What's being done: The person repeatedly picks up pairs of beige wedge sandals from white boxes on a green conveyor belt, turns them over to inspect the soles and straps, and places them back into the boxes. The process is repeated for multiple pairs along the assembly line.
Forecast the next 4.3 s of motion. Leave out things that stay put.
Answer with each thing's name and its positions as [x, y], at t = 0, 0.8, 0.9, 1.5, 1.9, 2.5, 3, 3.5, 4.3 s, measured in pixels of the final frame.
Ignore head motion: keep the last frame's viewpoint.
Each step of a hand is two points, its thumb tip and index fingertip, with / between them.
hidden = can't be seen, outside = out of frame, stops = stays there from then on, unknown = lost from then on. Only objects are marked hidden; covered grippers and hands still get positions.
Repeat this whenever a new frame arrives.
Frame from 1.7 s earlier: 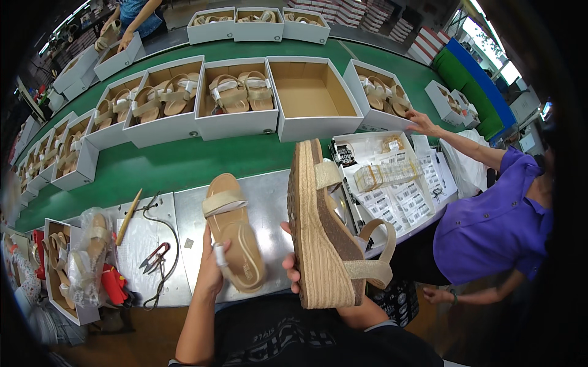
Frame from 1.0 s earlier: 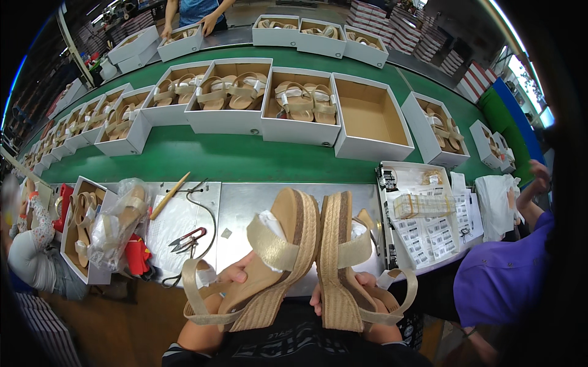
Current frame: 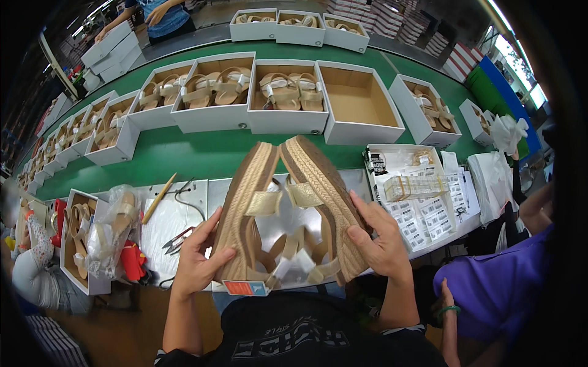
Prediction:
beige wedge sandal with hang tag: [250, 216] [207, 188] [236, 190] [258, 193] [222, 202] [220, 206] [379, 97] [384, 104] [384, 104]
beige wedge sandal: [323, 209] [386, 178] [356, 179] [308, 184] [303, 201] [305, 203] [303, 200] [277, 192] [371, 100]
left hand: [234, 252]/[220, 208] [188, 208]/[176, 192] [202, 206]/[216, 187] [235, 220]/[256, 204] [213, 222]/[239, 205] [208, 213]/[242, 184] [322, 257]/[290, 210] [249, 216]/[225, 185] [291, 212]/[281, 192]
right hand: [349, 233]/[352, 198] [387, 204]/[398, 186] [370, 203]/[359, 183] [333, 215]/[308, 202] [330, 215]/[311, 210] [335, 255]/[336, 214] [399, 121]/[393, 113] [330, 181]/[330, 138] [371, 106]/[379, 103]

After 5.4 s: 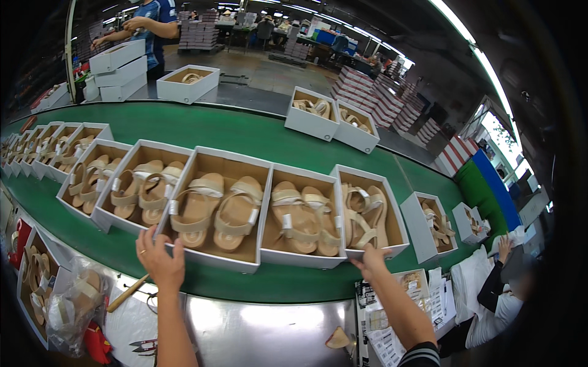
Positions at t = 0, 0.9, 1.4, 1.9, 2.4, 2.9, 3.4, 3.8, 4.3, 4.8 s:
beige wedge sandal with hang tag: [374, 216] [365, 151] [276, 105] hidden hidden hidden hidden hidden hidden hidden
beige wedge sandal: [354, 216] [357, 165] [264, 106] hidden hidden hidden hidden hidden hidden hidden
white shoebox: [369, 213] [344, 158] [259, 109] stops
beige wedge sandal with hang tag: [294, 217] [294, 217] [294, 217] [294, 217] [267, 205] [254, 329] [233, 366] outside outside outside
beige wedge sandal: [322, 220] [322, 220] [322, 220] [322, 220] [296, 214] [300, 317] outside stops
left hand: [178, 242]/[168, 244] [312, 276]/[310, 270] [306, 274]/[303, 267] [302, 269]/[298, 263] [267, 258]/[256, 242] [210, 347]/[219, 317] outside outside outside outside
right hand: [365, 245]/[388, 250] [381, 194]/[374, 196] [276, 120]/[274, 127] [287, 143]/[291, 146] [293, 196]/[290, 192] [300, 357]/[289, 333] outside outside outside outside

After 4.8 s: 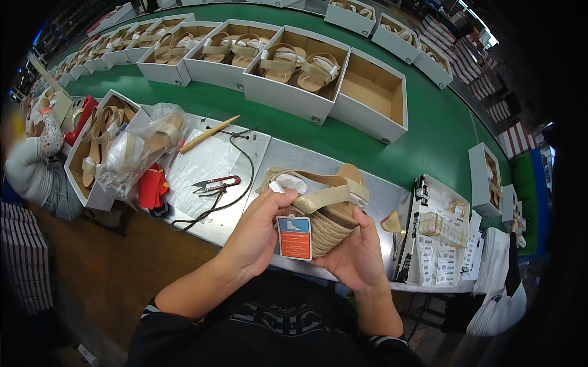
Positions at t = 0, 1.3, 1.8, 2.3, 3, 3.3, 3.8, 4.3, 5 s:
beige wedge sandal with hang tag: [314, 209] [315, 222] [325, 224] [318, 215] [326, 195] [329, 194] [325, 204] [325, 206] [307, 193]
beige wedge sandal: [352, 186] [352, 186] [352, 186] [352, 186] [352, 186] [352, 186] hidden hidden [343, 219]
left hand: [289, 190]/[304, 189] [296, 212]/[292, 175] [312, 213]/[304, 160] [307, 213]/[294, 161] [190, 171]/[188, 167] [185, 166]/[182, 164] [316, 210]/[317, 205] [316, 216]/[308, 194] [338, 273]/[342, 224]
right hand: [357, 205]/[317, 199] [349, 219]/[307, 214] [360, 222]/[315, 215] [356, 216]/[313, 211] [376, 197]/[333, 192] [375, 195]/[331, 190] [353, 209]/[320, 198] [343, 221]/[318, 204] [357, 247]/[362, 231]

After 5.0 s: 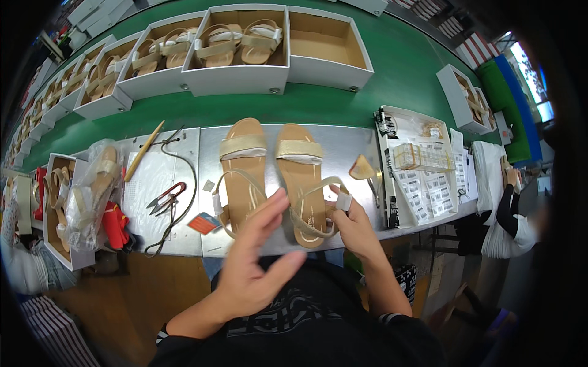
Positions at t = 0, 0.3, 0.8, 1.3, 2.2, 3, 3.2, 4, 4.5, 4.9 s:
beige wedge sandal with hang tag: [241, 176] [241, 176] [241, 176] [241, 176] [251, 180] [251, 202] [258, 199] [264, 190] stops
beige wedge sandal: [303, 183] [310, 182] [311, 184] [323, 186] [366, 200] [359, 207] [353, 204] [349, 186] [359, 185] [395, 191]
left hand: [299, 256]/[284, 199] [307, 232]/[284, 178] [296, 236]/[276, 172] [295, 229]/[276, 169] [246, 182]/[230, 158] [242, 194]/[289, 197] [249, 192]/[291, 191] [138, 199]/[132, 193] [139, 196]/[136, 193] [135, 191]/[132, 192]
right hand: [327, 209]/[329, 189] [354, 221]/[356, 190] [359, 218]/[353, 187] [354, 241]/[355, 207] [373, 199]/[324, 185] [370, 197]/[315, 189] [364, 197]/[311, 190] [346, 183]/[322, 173] [362, 182]/[329, 168] [400, 181]/[368, 154]

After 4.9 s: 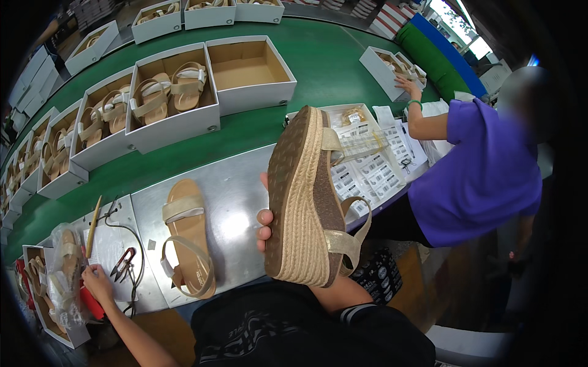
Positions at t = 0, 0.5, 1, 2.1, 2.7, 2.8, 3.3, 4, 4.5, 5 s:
beige wedge sandal with hang tag: [188, 239] [188, 239] [188, 239] [176, 254] [180, 245] [179, 243] [156, 203] [182, 238] [189, 236] [197, 240]
beige wedge sandal: [308, 202] [317, 202] [314, 203] [280, 212] [253, 217] [258, 210] [287, 150] [247, 205] [259, 204] [255, 201]
left hand: [97, 266]/[95, 268] [95, 266]/[93, 268] [131, 251]/[108, 238] [145, 265]/[183, 241] [158, 252]/[148, 222] [160, 250]/[148, 219] [126, 229]/[136, 204] [149, 256]/[175, 222] [192, 266]/[163, 209] [186, 263]/[169, 210]
right hand: [309, 190]/[264, 176] [329, 191]/[276, 174] [320, 194]/[270, 179] [300, 215]/[262, 224] [272, 224]/[263, 194] [277, 219]/[269, 189] [303, 179]/[299, 157] [285, 206]/[246, 188] [265, 248]/[253, 178] [271, 176]/[267, 147]

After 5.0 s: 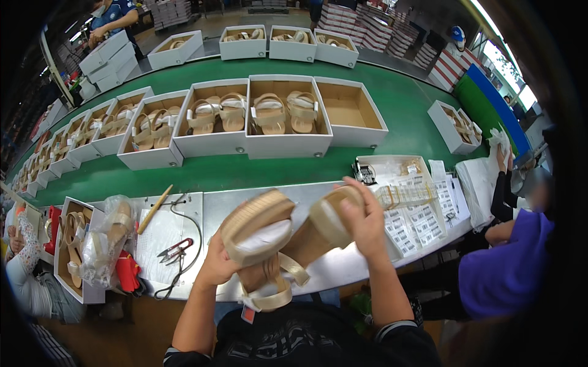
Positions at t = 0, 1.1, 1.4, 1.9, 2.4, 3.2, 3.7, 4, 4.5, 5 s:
beige wedge sandal with hang tag: [261, 246] [258, 203] [262, 199] [370, 98] [355, 105] stops
beige wedge sandal: [322, 225] [306, 260] [306, 260] [306, 260] [306, 260] [282, 251] [244, 209] [274, 180] [381, 87] [374, 106]
left hand: [250, 260]/[246, 213] [218, 189]/[243, 184] [236, 192]/[251, 188] [260, 233]/[243, 213] [263, 237]/[250, 218] [260, 234]/[248, 216] [239, 218]/[260, 207] [284, 189]/[284, 178] [265, 210]/[259, 203] [268, 211]/[262, 202]
right hand: [343, 205]/[343, 182] [275, 254]/[295, 196] [293, 224]/[306, 193] [392, 113]/[388, 111] [378, 109]/[380, 116] [312, 255]/[302, 230] [293, 213]/[267, 221] [315, 229]/[320, 206] [398, 103]/[408, 101] [385, 121]/[394, 122]

